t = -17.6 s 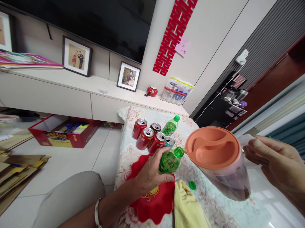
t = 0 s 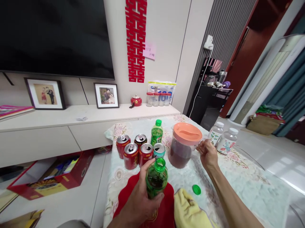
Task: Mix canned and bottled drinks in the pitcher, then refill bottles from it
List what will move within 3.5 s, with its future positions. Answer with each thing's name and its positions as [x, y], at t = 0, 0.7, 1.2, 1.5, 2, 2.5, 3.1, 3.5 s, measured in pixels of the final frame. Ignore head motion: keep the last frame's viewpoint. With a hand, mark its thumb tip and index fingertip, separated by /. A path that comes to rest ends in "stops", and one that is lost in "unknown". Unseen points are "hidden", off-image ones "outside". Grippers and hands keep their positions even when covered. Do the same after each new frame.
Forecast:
green plastic bottle: [156, 180] [160, 182] [161, 181] [162, 185] [164, 187] [163, 187] [164, 189] [164, 190]
clear pitcher with orange lid: [184, 146] [203, 155] stops
green bottle cap: [196, 189] [196, 189] [198, 187] [202, 181] [197, 192] [184, 182] [171, 178] [168, 177]
left hand: [160, 192]/[153, 162] [173, 196]/[161, 173] [171, 193]/[160, 174] [172, 194]/[158, 177] [172, 196]/[158, 179] [171, 194]/[157, 179] stops
right hand: [206, 138]/[205, 148] [202, 190]/[197, 178] [198, 194]/[194, 187] [203, 188]/[195, 177] [196, 202]/[191, 179] [185, 185]/[179, 174] [176, 185]/[166, 182] [173, 181]/[167, 184]

